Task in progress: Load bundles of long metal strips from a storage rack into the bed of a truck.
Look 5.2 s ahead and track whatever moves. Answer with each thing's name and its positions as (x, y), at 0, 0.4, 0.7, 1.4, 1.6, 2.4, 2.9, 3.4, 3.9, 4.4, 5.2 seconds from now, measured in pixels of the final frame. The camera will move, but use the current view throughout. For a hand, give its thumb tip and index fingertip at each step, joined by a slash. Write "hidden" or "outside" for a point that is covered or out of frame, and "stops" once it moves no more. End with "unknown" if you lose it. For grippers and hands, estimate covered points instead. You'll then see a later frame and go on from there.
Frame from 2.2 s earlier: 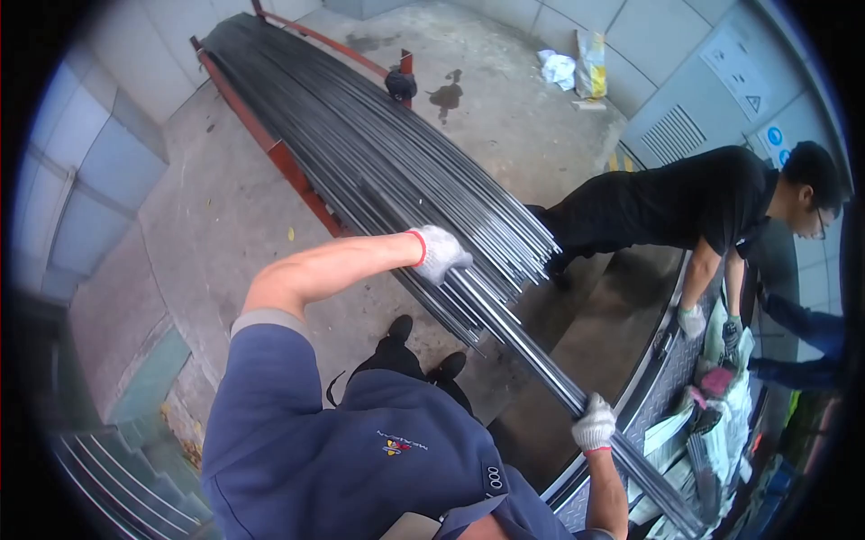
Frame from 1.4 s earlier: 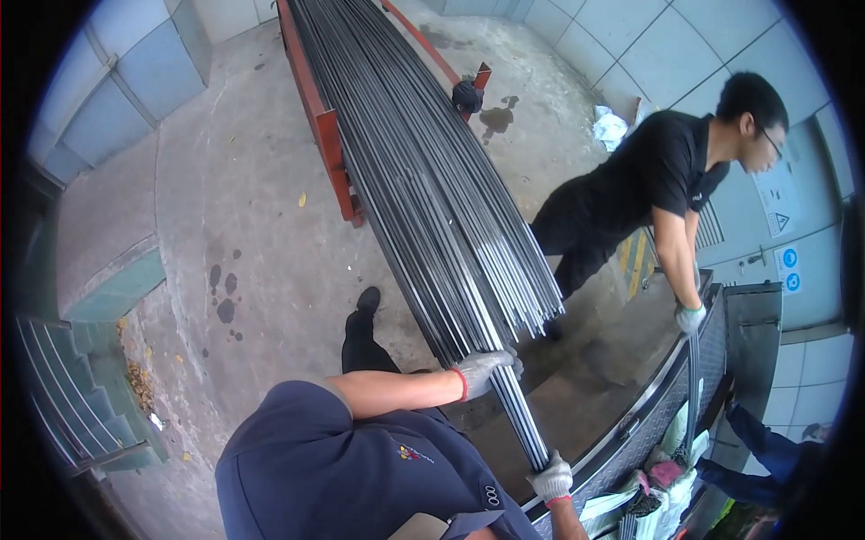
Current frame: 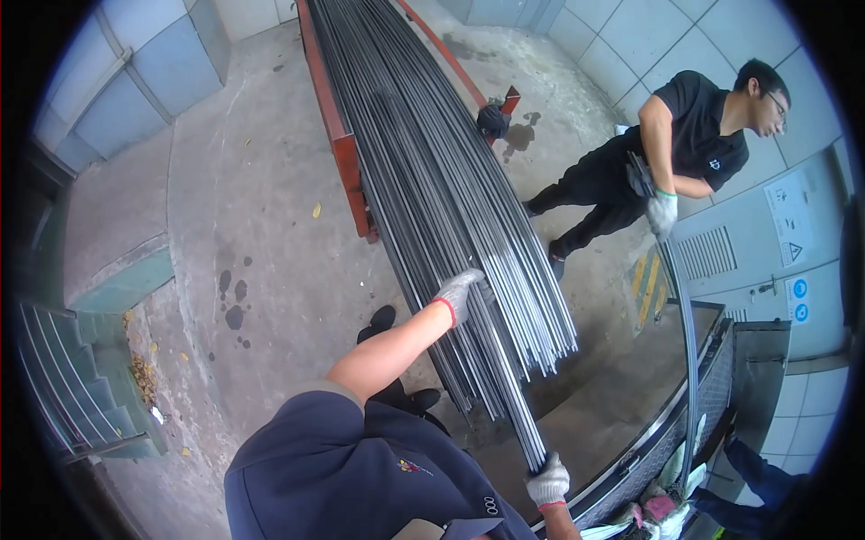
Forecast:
bundle of long dark metal rods: (496, 351) (487, 338) (479, 316) (482, 305) (466, 277) (432, 224) (403, 185) hidden hidden hidden hidden
left hand: (480, 272)/(484, 277) (493, 310)/(500, 317) (468, 252)/(474, 265) (491, 300)/(496, 309) (473, 270)/(478, 281) (437, 216)/(444, 223) (415, 219)/(396, 202) (481, 280)/(489, 260) (475, 455)/(486, 454) (505, 531)/(509, 531) (580, 525)/(588, 526)
right hand: (530, 472)/(548, 459) (497, 403)/(519, 387) (530, 475)/(550, 460) (533, 479)/(553, 469) (531, 475)/(549, 460) (489, 436)/(511, 421) (450, 312)/(473, 297) (511, 383)/(521, 392) (436, 531)/(439, 537) outside outside

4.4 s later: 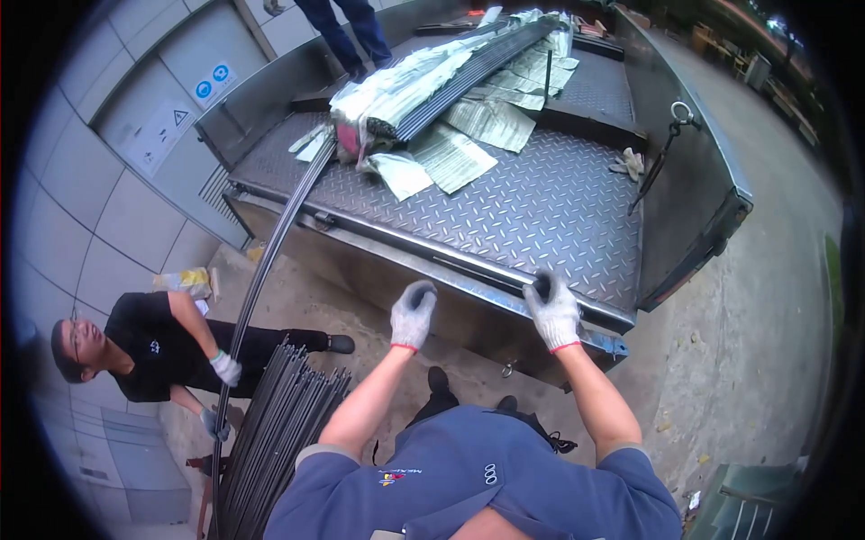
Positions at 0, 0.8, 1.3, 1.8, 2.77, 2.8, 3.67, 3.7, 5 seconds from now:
bundle of long dark metal rods: hidden hidden hidden hidden (469, 79) (472, 78) (487, 98) (475, 101) (492, 100)
left hand: (429, 294)/(430, 286) (400, 207)/(398, 196) (399, 209)/(398, 199) (400, 210)/(400, 201) (400, 210)/(401, 201) (401, 210)/(402, 201) (405, 230)/(403, 220) (405, 239)/(402, 229) (353, 370)/(355, 366)
right hand: (528, 289)/(541, 274) (432, 144)/(436, 153) (422, 125)/(417, 130) (445, 123)/(439, 128) (436, 122)/(438, 128) (438, 122)/(441, 129) (431, 197)/(434, 208) (426, 196)/(428, 208) (439, 189)/(443, 198)

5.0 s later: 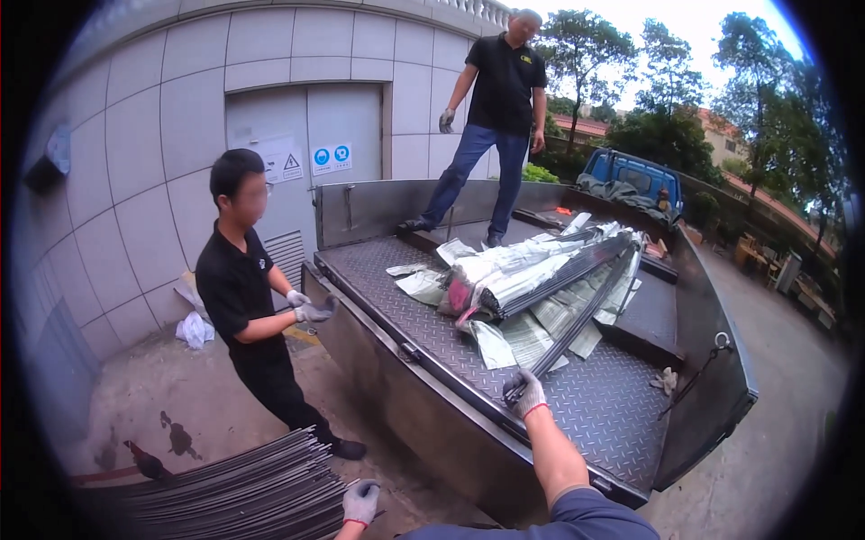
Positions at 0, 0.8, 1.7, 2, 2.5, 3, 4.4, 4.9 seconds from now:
bundle of long dark metal rods: (589, 310) (587, 320) (591, 314) (585, 312) (582, 310) (582, 317) (552, 351) (532, 380)
left hand: (375, 486)/(376, 484) (388, 478)/(390, 476) (381, 480)/(383, 478) (381, 480)/(383, 478) (399, 473)/(402, 471) (526, 374)/(507, 357) (474, 432)/(465, 426) (375, 484)/(368, 466)
right hand: (521, 369)/(523, 377) (517, 370)/(517, 378) (521, 371)/(522, 380) (521, 370)/(522, 378) (524, 371)/(525, 379) (508, 378)/(502, 382) (428, 439)/(415, 439) (414, 502)/(415, 481)

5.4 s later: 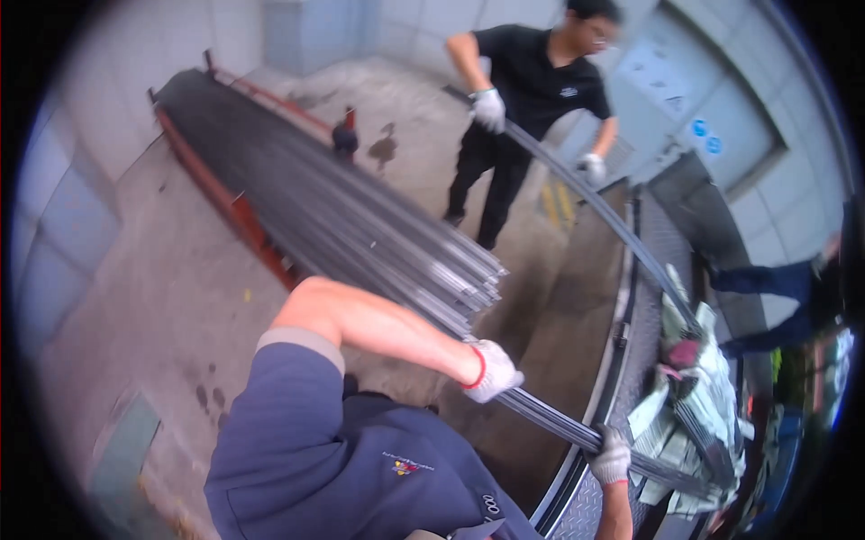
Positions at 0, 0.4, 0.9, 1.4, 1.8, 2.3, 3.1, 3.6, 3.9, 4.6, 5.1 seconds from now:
bundle of long dark metal rods: (588, 439) (560, 438) (480, 392) (424, 296) (429, 303) (457, 320) (519, 372) (444, 307) (405, 290) (379, 260) (358, 248)
left hand: (488, 390)/(502, 383) (475, 400)/(489, 393) (356, 327)/(376, 323) (304, 207)/(317, 199) (394, 261)/(404, 263) (403, 258)/(414, 259) (359, 235)/(372, 243) (411, 263)/(419, 267) (381, 254)/(388, 258) (371, 244)/(376, 247) (388, 256)/(397, 259)
right hand: (588, 447)/(600, 429) (596, 456)/(602, 448) (515, 421)/(518, 408) (412, 302)/(422, 292) (407, 296)/(412, 281) (544, 393)/(547, 372) (503, 361)/(507, 355) (479, 338)/(481, 320) (541, 392)/(546, 368) (469, 345)/(472, 322) (487, 357)/(493, 336)

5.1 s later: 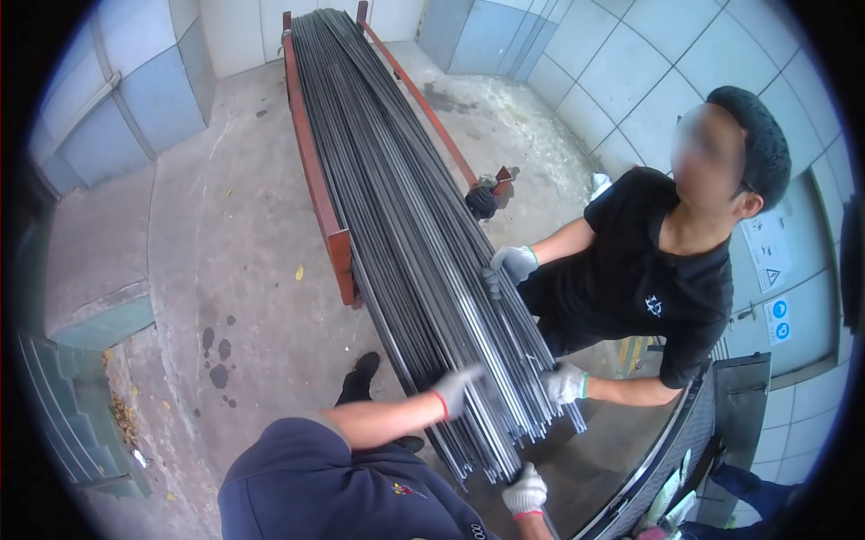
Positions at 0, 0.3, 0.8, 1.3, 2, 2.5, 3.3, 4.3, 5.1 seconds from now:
bundle of long dark metal rods: (453, 331) (456, 328) (427, 294) (403, 255) hidden hidden hidden hidden hidden
left hand: (482, 368)/(488, 376) (476, 358)/(480, 364) (452, 323)/(456, 332) (408, 245)/(411, 248) (435, 308)/(431, 291) (486, 434)/(497, 432) outside outside outside
right hand: (508, 483)/(524, 469) (512, 498)/(531, 485) (483, 483)/(506, 466) (461, 449)/(478, 431) (514, 306)/(529, 300) (452, 505)/(446, 509) outside outside outside

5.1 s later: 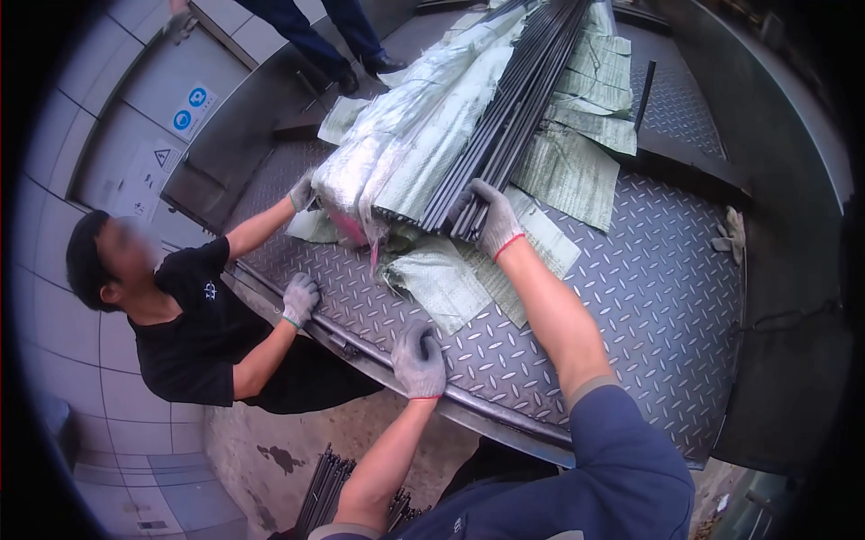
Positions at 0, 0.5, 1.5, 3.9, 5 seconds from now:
bundle of long dark metal rods: (527, 115) (566, 109) (570, 212) (417, 490) (365, 523)
left hand: (428, 338)/(428, 327) (429, 336)/(428, 327) (435, 320)/(430, 311) outside/(379, 529) outside
right hand: (476, 180)/(468, 191) (522, 195)/(533, 212) (480, 358)/(475, 376) (457, 428)/(424, 428) (407, 486)/(391, 479)

